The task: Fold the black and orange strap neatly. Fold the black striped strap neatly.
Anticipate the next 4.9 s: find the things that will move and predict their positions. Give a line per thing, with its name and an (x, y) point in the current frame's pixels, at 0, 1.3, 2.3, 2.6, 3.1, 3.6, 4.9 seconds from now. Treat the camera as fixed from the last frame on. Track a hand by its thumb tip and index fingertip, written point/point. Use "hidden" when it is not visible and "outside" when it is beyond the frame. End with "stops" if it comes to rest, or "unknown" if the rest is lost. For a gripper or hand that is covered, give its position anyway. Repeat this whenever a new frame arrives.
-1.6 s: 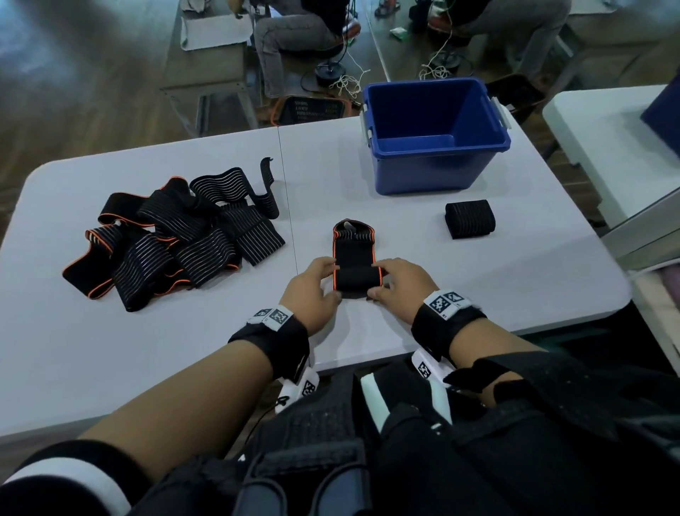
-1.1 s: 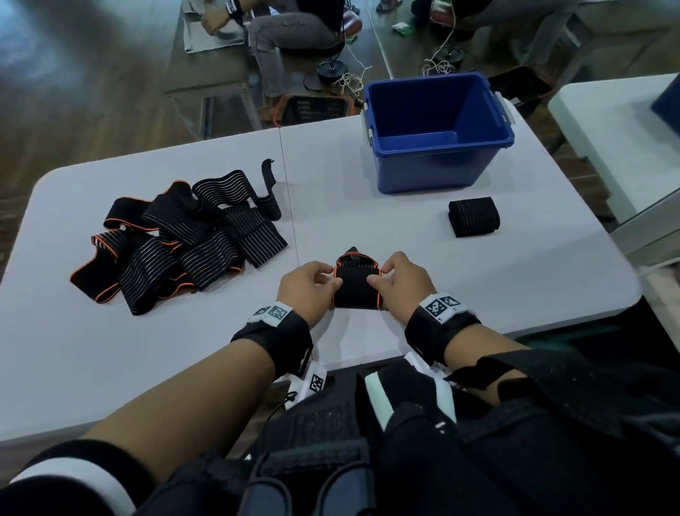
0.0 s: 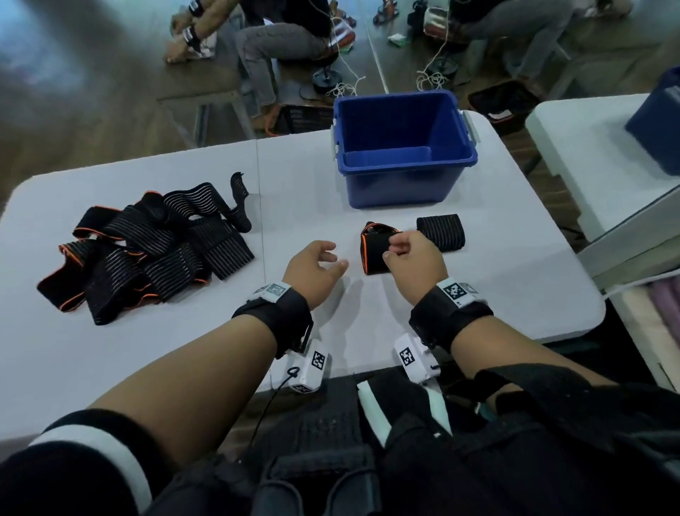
black striped strap: (218, 245) (220, 253) (169, 255) (165, 250) (95, 144) (176, 138) (262, 222)
left hand: (344, 259)/(334, 246) (151, 284)/(145, 285) (115, 234)/(127, 234) (119, 229)/(119, 219) outside outside (227, 107)/(212, 44)
right hand: (388, 252)/(390, 240) (239, 262)/(223, 259) (158, 238)/(146, 225) (150, 225)/(137, 213) (73, 63)/outside outside (268, 324)/(257, 288)

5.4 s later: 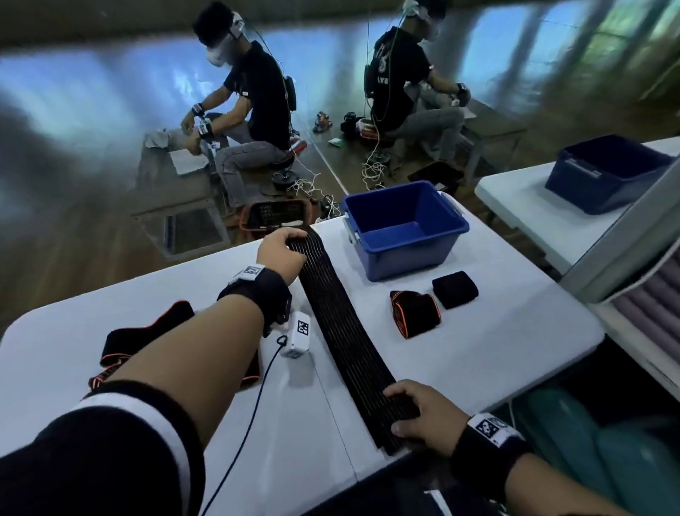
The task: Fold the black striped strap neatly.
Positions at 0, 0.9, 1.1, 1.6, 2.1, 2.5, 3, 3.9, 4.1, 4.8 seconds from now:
black striped strap: (346, 335) (353, 345) (353, 345) (355, 344) (355, 348) (355, 347) (356, 351) (350, 340) (349, 341) (347, 349)
left hand: (301, 258)/(307, 238) (347, 351)/(347, 350) (371, 408)/(367, 397) (397, 456)/(381, 421) (381, 451)/(376, 424) (369, 420)/(361, 410) (370, 417)/(364, 411) (361, 400)/(355, 390) (355, 393)/(347, 390) (358, 418)/(347, 385)
right hand: (394, 430)/(384, 396) (406, 425)/(399, 392) (414, 427)/(401, 396) (414, 449)/(395, 403) (414, 434)/(399, 420) (397, 402)/(389, 387) (395, 405)/(388, 397) (385, 380)/(386, 373) (379, 372)/(385, 361) (388, 404)/(377, 368)

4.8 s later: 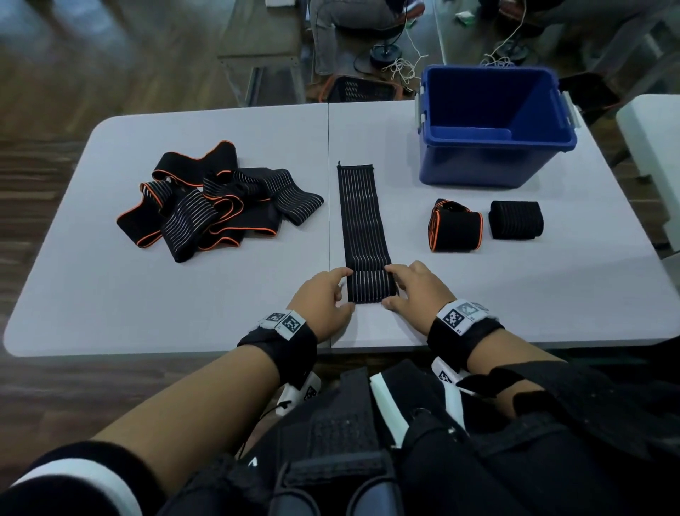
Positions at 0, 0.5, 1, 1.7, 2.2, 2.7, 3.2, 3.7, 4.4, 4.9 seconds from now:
black striped strap: (364, 236) (366, 241) (371, 250) (368, 252) (371, 257) (374, 264) (373, 265) (375, 269) (376, 261) (369, 269)
left hand: (350, 300)/(352, 269) (353, 279)/(348, 289) (354, 283)/(344, 299) (352, 283)/(352, 273) (362, 302)/(353, 290) (359, 274)/(337, 302) (337, 301)/(347, 264) (357, 272)/(346, 295) (379, 280)/(357, 254) (347, 262)/(341, 257)
right hand: (384, 299)/(388, 266) (385, 275)/(402, 296) (382, 279)/(402, 301) (386, 282)/(389, 271) (381, 301)/(391, 286) (389, 281)/(403, 274) (383, 299)/(391, 261) (389, 276)/(398, 291) (385, 277)/(379, 262) (389, 285)/(395, 263)

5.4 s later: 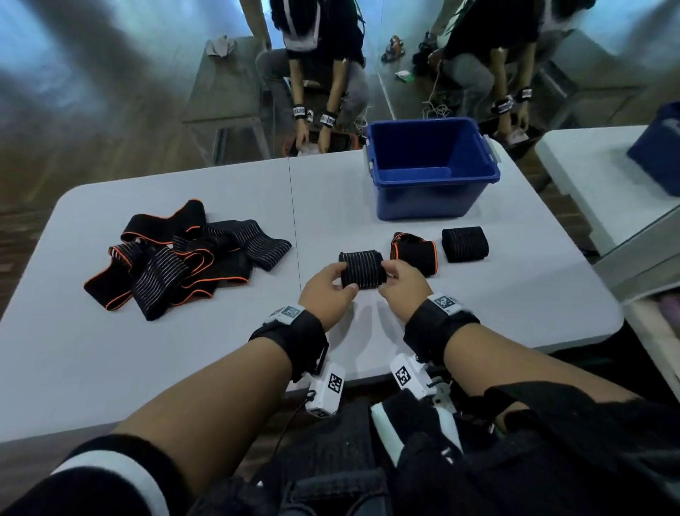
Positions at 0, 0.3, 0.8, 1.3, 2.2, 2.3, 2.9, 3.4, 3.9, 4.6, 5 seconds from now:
black striped strap: (160, 280) (160, 280) (160, 280) (160, 280) (172, 260) (165, 266) (107, 284) (109, 305) (113, 291) (231, 289) (269, 296)
left hand: (353, 284)/(347, 264) (335, 276)/(329, 262) (232, 293)/(224, 285) (132, 329)/(128, 324) (160, 283)/(149, 261) (143, 274)/(141, 262) (64, 290)/(63, 291) (54, 294)/(58, 295) (63, 299)/(63, 306) (197, 255)/(196, 261) (275, 262)/(272, 244)
right hand: (385, 287)/(383, 262) (389, 263)/(385, 250) (310, 260)/(309, 252) (233, 278)/(233, 273) (189, 265)/(192, 261) (180, 258)/(184, 259) (136, 290)/(135, 275) (81, 308)/(104, 274) (152, 297)/(161, 268) (292, 272)/(270, 274) (328, 296)/(310, 285)

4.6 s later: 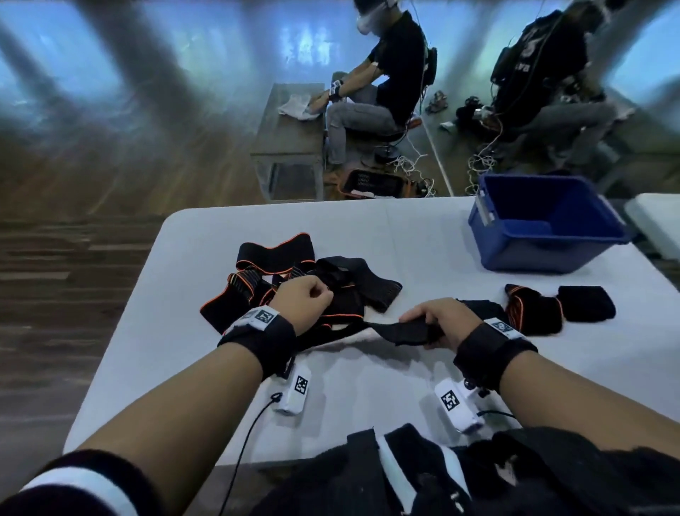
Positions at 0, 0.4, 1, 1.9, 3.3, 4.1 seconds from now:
black striped strap: (356, 330) (393, 341) (393, 350) (496, 259) (506, 253) (503, 237)
black striped strap: (361, 280) (352, 271) (390, 243) (425, 251) (471, 249) (471, 238)
left hand: (329, 292)/(327, 299) (398, 306)/(391, 287) (387, 212)/(401, 207) (449, 138)/(477, 124) (464, 126)/(485, 113) (510, 158)/(527, 133)
right hand: (425, 320)/(404, 320) (462, 349)/(445, 335) (455, 297)/(463, 304) (504, 167)/(509, 166) (533, 134)/(533, 128) (541, 118)/(522, 128)

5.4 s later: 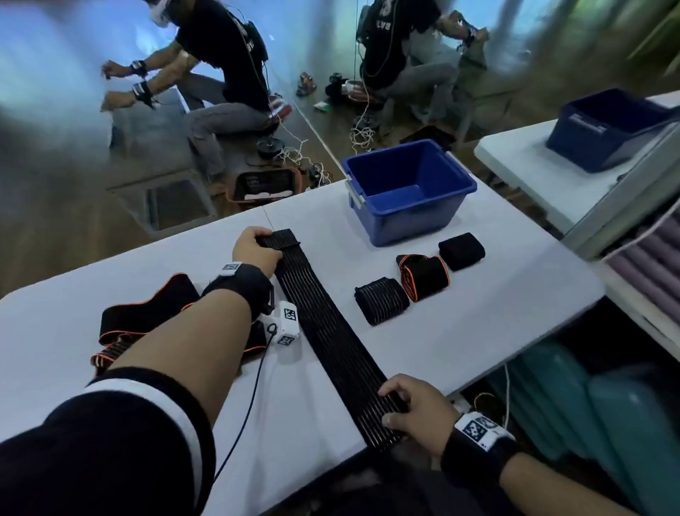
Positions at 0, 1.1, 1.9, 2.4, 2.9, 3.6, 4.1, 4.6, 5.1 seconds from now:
black striped strap: (329, 333) (336, 338) (335, 328) (332, 327) (331, 323) (334, 330) (337, 333) (341, 341) (341, 344)
left hand: (280, 257)/(273, 237) (360, 474)/(351, 427) (350, 403)/(336, 416) (360, 419)/(343, 402) (350, 412)/(330, 384) (340, 395)/(327, 385) (349, 411)/(338, 386) (340, 391)/(341, 415) (339, 391)/(333, 398)
right hand: (383, 421)/(379, 399) (411, 424)/(381, 406) (378, 388)/(396, 403) (372, 395)/(368, 372) (378, 385)/(373, 380) (377, 374)/(377, 355) (382, 391)/(368, 360) (372, 368)/(396, 382) (384, 396)/(368, 357)

